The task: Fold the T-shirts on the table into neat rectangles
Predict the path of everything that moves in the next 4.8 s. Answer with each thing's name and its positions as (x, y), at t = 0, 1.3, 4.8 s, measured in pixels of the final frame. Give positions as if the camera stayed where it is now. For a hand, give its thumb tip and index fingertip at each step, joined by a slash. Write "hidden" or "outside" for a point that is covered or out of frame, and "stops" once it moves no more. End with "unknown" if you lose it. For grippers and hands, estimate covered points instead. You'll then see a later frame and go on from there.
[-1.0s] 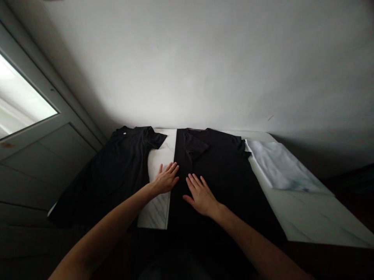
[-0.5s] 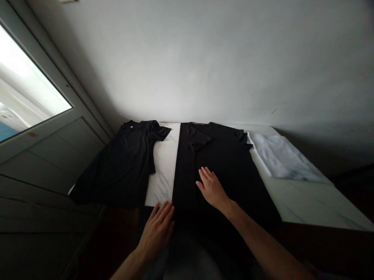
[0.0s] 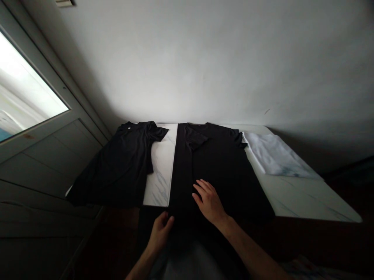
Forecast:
black T-shirt: (212, 173) (211, 172) (200, 182)
left hand: (176, 216)/(175, 217) (187, 187)/(191, 173) (207, 124)/(206, 126)
right hand: (195, 192)/(192, 185) (220, 189)/(219, 178) (253, 244)/(241, 224)

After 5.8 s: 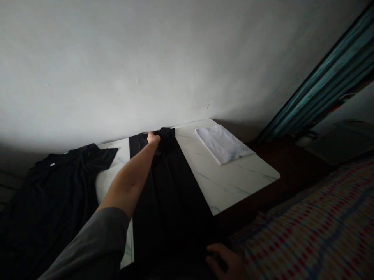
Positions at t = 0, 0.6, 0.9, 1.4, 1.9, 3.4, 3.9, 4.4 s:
black T-shirt: (168, 201) (165, 201) (166, 197) (169, 195) (173, 196) (171, 198) (169, 200) (168, 185)

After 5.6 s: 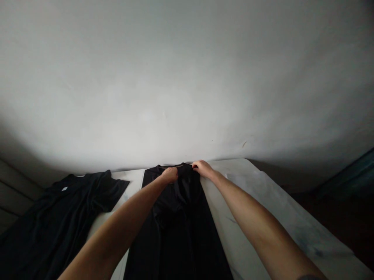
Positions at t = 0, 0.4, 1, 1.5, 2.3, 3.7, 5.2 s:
black T-shirt: (176, 232) (176, 229) (177, 227) (177, 228) (177, 231) (175, 225) (176, 262)
left hand: (177, 177)/(178, 179) (170, 180)/(172, 177) (171, 191)/(162, 183) (175, 201)/(180, 189) (176, 209)/(177, 207) (160, 195)/(163, 185) (161, 231)/(163, 217)
right hand: (194, 169)/(191, 170) (185, 167)/(184, 165) (181, 170)/(182, 168) (181, 167)/(182, 168) (193, 159)/(190, 159) (190, 163)/(191, 164) (175, 222)/(174, 221)

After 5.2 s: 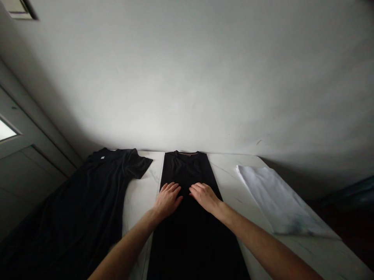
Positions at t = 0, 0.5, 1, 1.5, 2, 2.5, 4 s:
left hand: (181, 197)/(182, 188) (186, 185)/(190, 173) (177, 176)/(185, 176) (170, 174)/(176, 176) (193, 180)/(193, 172) (197, 178)/(195, 169) (181, 209)/(182, 193)
right hand: (191, 193)/(191, 193) (192, 182)/(192, 184) (205, 193)/(195, 185) (201, 194)/(193, 192) (194, 183)/(195, 171) (200, 162)/(202, 156) (202, 212)/(209, 195)

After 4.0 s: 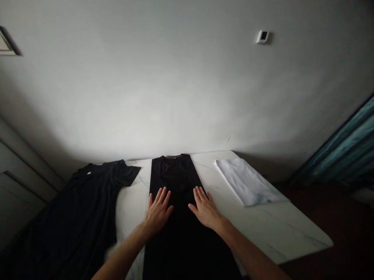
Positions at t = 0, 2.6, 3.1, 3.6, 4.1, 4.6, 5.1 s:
black T-shirt: (180, 221) hidden (179, 213) (180, 216) (179, 210) stops

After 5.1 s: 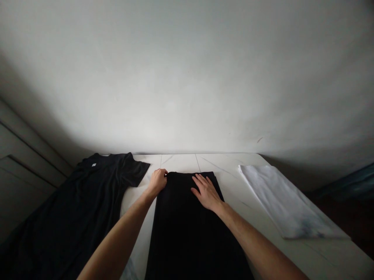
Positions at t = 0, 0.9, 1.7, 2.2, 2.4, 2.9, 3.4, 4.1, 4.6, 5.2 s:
left hand: (165, 178)/(169, 174) (183, 211)/(187, 210) (173, 197)/(183, 193) (168, 182)/(176, 174) (180, 194)/(182, 181) (180, 187)/(181, 176) (178, 185)/(177, 175) (184, 189)/(184, 178) (164, 179)/(161, 174) (162, 174)/(160, 173)
right hand: (192, 188)/(192, 177) (189, 195)/(177, 192) (185, 202)/(182, 194) (196, 180)/(190, 175) (202, 188)/(199, 179) (211, 172)/(211, 173) (212, 171)/(213, 168) (194, 188)/(193, 177) (205, 182)/(208, 173) (215, 177)/(215, 176)

